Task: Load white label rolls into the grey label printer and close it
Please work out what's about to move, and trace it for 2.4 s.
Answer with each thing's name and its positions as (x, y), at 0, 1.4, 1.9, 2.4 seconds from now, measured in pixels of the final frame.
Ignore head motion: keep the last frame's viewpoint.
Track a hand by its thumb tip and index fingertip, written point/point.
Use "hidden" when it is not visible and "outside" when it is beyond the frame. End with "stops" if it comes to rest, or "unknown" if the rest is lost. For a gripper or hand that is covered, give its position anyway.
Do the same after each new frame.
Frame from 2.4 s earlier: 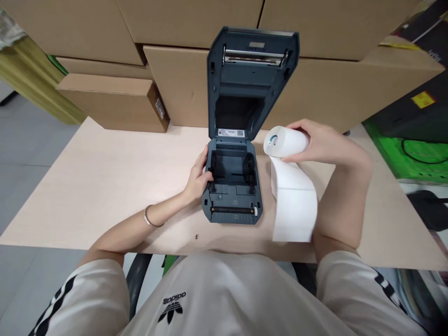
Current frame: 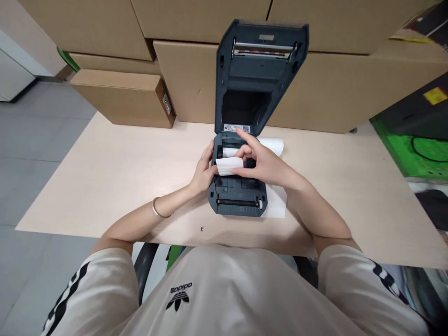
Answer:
small narrow white label roll: (233, 153) (236, 162) stops
right hand: (234, 171)/(225, 132) (252, 213)/(253, 214) (253, 219)/(241, 224) unknown

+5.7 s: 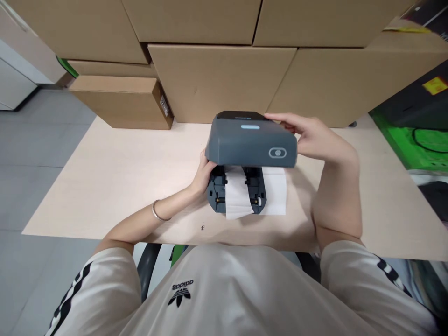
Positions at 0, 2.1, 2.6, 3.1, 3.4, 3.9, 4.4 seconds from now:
grey label printer's hinged lid: (251, 138) (250, 74) stops
wide white label roll: (268, 145) (268, 145) (269, 144) (267, 141) (265, 136) (235, 148) (234, 160)
left hand: (221, 158)/(217, 144) (218, 170)/(216, 138) (216, 169)/(217, 139) stops

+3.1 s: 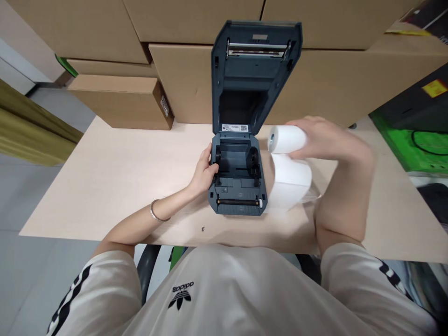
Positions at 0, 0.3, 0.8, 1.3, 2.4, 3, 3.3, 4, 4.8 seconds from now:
wide white label roll: (268, 143) (266, 138) (235, 149) (235, 161) stops
left hand: (216, 169)/(217, 141) (217, 169)/(217, 140) (216, 168)/(215, 141) (215, 168)/(215, 141) (217, 157)/(215, 142) (224, 171)/(213, 143) (226, 169)/(214, 142) (226, 175)/(214, 142) (225, 167)/(215, 141)

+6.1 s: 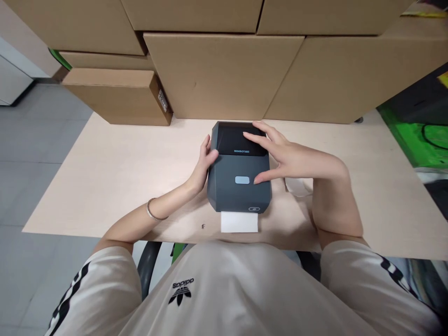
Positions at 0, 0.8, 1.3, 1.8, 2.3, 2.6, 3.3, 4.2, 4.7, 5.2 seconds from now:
grey label printer's hinged lid: (241, 168) (241, 168) (241, 167) (254, 132) (254, 66) stops
wide white label roll: (235, 156) (235, 156) (235, 156) (235, 156) (235, 156) (235, 156) (235, 151) (265, 139) (270, 138) (270, 138)
small narrow white label roll: (289, 151) (289, 151) (289, 151) (289, 151) (289, 151) (289, 151) (289, 151) (290, 148) (290, 148) (260, 149)
left hand: (211, 148)/(215, 132) (211, 145)/(227, 130) (213, 145)/(226, 127) (217, 148)/(223, 138) (219, 168)/(213, 139) stops
right hand: (252, 184)/(239, 133) (264, 175)/(255, 120) (260, 175)/(247, 121) (269, 146)/(258, 112) (267, 102)/(259, 118) (247, 137)/(255, 136) (237, 165)/(231, 141) (264, 150)/(261, 129) (283, 155)/(290, 151) unknown

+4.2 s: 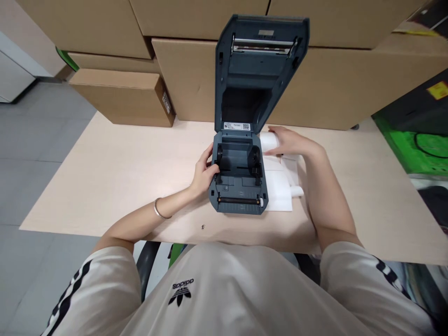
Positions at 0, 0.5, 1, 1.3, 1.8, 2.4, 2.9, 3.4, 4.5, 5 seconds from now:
grey label printer's hinged lid: (257, 73) (257, 73) (257, 73) (257, 73) (257, 73) (257, 73) (257, 73) (257, 73) (260, 114) (241, 170)
small narrow white label roll: (290, 152) (290, 152) (261, 152) (239, 153) (234, 153) (236, 151) (236, 161) stops
left hand: (218, 169)/(218, 143) (218, 168)/(218, 143) (218, 168)/(219, 142) (217, 169)/(218, 142) (217, 169)/(217, 142) (216, 170)/(217, 142) (220, 170)/(217, 139) (225, 168)/(216, 139) (203, 152)/(209, 139) (209, 154)/(213, 139)
right hand: (264, 154)/(262, 133) (283, 158)/(290, 155) unknown

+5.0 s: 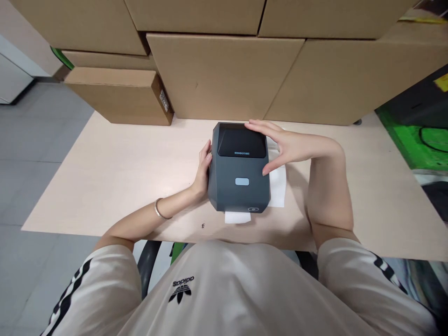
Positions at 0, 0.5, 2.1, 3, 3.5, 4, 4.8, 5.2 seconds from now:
grey label printer's hinged lid: (240, 168) (255, 133) (256, 67) stops
wide white label roll: (272, 143) (272, 143) (272, 143) (272, 143) (282, 135) (233, 143) (234, 138) (233, 147)
small narrow white label roll: (235, 160) (235, 160) (237, 158) (288, 146) (289, 147) stops
left hand: (208, 152)/(212, 137) (219, 155)/(220, 142) (219, 165)/(220, 135) (220, 163)/(221, 135) (221, 163)/(220, 134) (219, 164)/(217, 135) (220, 161)/(217, 135) (218, 163)/(216, 136)
right hand: (256, 174)/(241, 125) (270, 141)/(258, 108) (237, 163)/(235, 157) (279, 142)/(278, 121) (283, 150)/(278, 134) (241, 154)/(231, 125) (240, 151)/(236, 127) (239, 156)/(229, 134)

